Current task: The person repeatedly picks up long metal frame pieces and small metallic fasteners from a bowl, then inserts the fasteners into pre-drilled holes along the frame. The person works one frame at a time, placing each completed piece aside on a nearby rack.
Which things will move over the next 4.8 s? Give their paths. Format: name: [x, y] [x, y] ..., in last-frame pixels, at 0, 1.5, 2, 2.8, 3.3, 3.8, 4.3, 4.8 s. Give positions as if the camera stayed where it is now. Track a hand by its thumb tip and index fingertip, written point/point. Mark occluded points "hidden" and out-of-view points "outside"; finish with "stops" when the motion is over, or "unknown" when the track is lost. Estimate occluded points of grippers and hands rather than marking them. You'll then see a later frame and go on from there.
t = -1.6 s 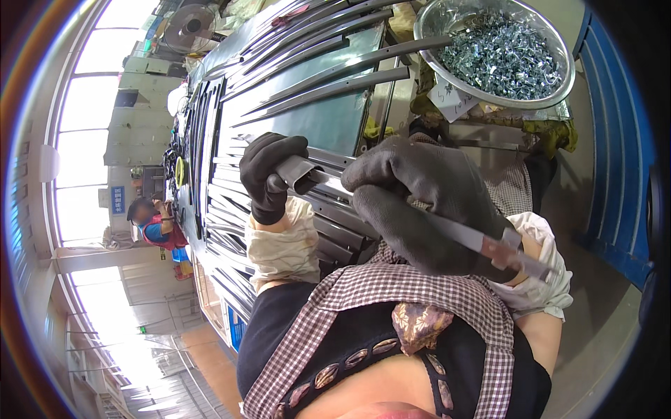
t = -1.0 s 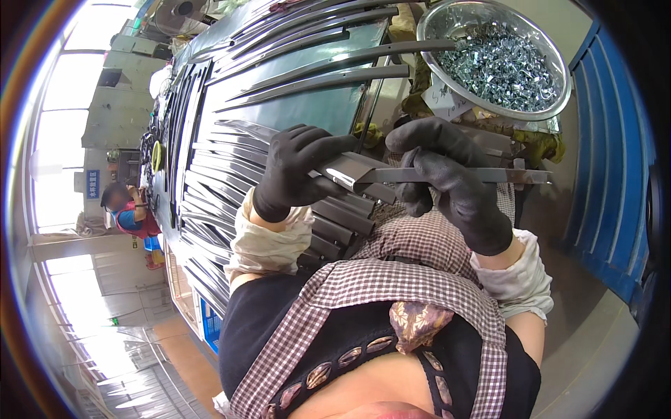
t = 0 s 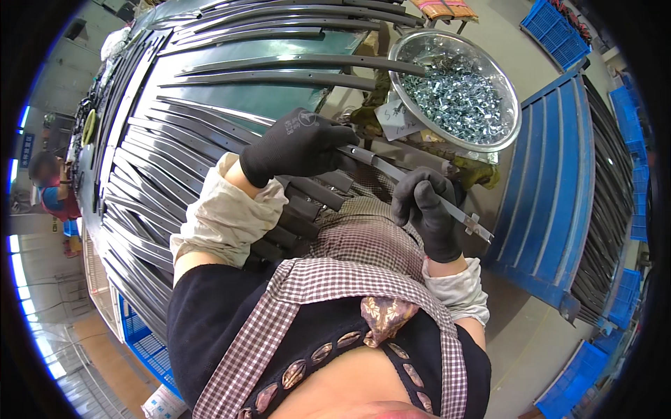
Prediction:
long curved dark metal frame piece: [262, 122] [259, 123] [259, 114] [273, 111] [272, 112] [270, 111] [274, 105] [273, 105]
flat metal strip insertion tool: [432, 196] [428, 211] [421, 216] [405, 164] [388, 148] [418, 151] hidden hidden
left hand: [340, 164]/[349, 144] [339, 168]/[356, 153] [348, 163]/[360, 140] [347, 148]/[360, 128] [348, 148]/[355, 133] [349, 144]/[356, 126] [349, 139]/[357, 120] [350, 139]/[360, 117]
right hand: [427, 185]/[397, 188] [412, 241]/[391, 176] [422, 200]/[383, 172] [409, 172]/[408, 159] [386, 158]/[385, 148] [429, 145]/[436, 149] [443, 123]/[442, 111] [446, 127]/[445, 116]

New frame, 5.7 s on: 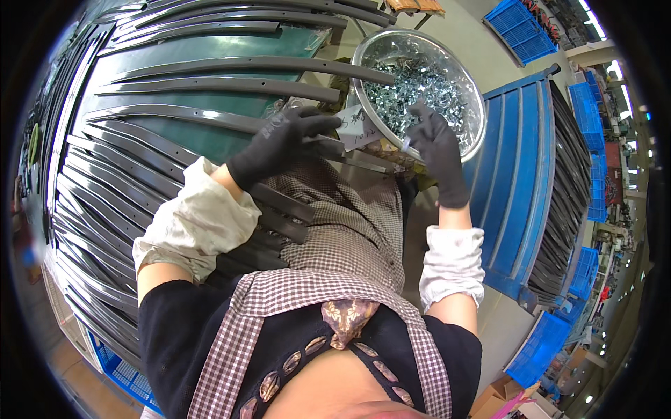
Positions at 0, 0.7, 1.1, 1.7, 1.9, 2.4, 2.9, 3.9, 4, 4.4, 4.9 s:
long curved dark metal frame piece: [215, 118] [229, 120] [229, 120] [228, 120] [230, 119] [226, 119] [226, 119] [226, 118] [226, 120] [224, 119] [221, 117]
flat metal strip insertion tool: hidden [354, 193] [367, 177] [354, 155] [355, 157] [394, 182] [351, 194] [366, 166] [365, 166] [367, 166] [353, 161]
left hand: [326, 152]/[339, 125] [321, 206]/[346, 194] [324, 171]/[340, 146] [308, 157]/[320, 138] [306, 154]/[318, 134] [329, 188]/[340, 168] [316, 202]/[322, 195] [310, 153]/[318, 135] [308, 153]/[320, 133] [308, 151]/[318, 132] [304, 151]/[314, 134]
right hand: [408, 128]/[409, 105] [336, 214]/[327, 209] [347, 191]/[348, 167] [339, 159]/[338, 146] [350, 156]/[358, 154] [424, 172]/[385, 169] [361, 199]/[360, 182] [374, 173]/[374, 163] [375, 172]/[373, 164] [374, 176]/[375, 165] [363, 169]/[359, 154]

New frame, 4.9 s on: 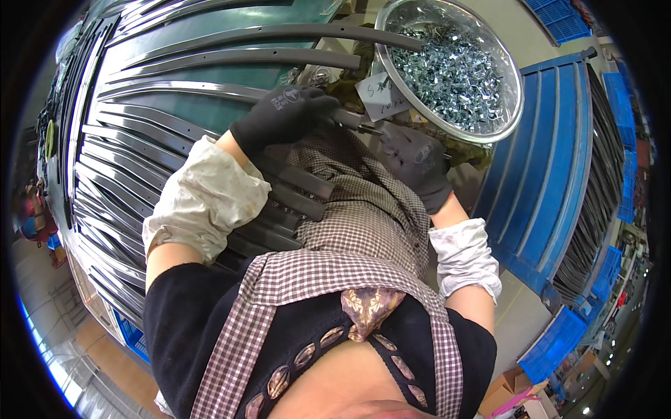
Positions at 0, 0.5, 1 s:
flat metal strip insertion tool: [377, 133] [405, 141] hidden
right hand: [388, 142]/[383, 126] [434, 146]/[441, 133] [447, 118]/[451, 118]

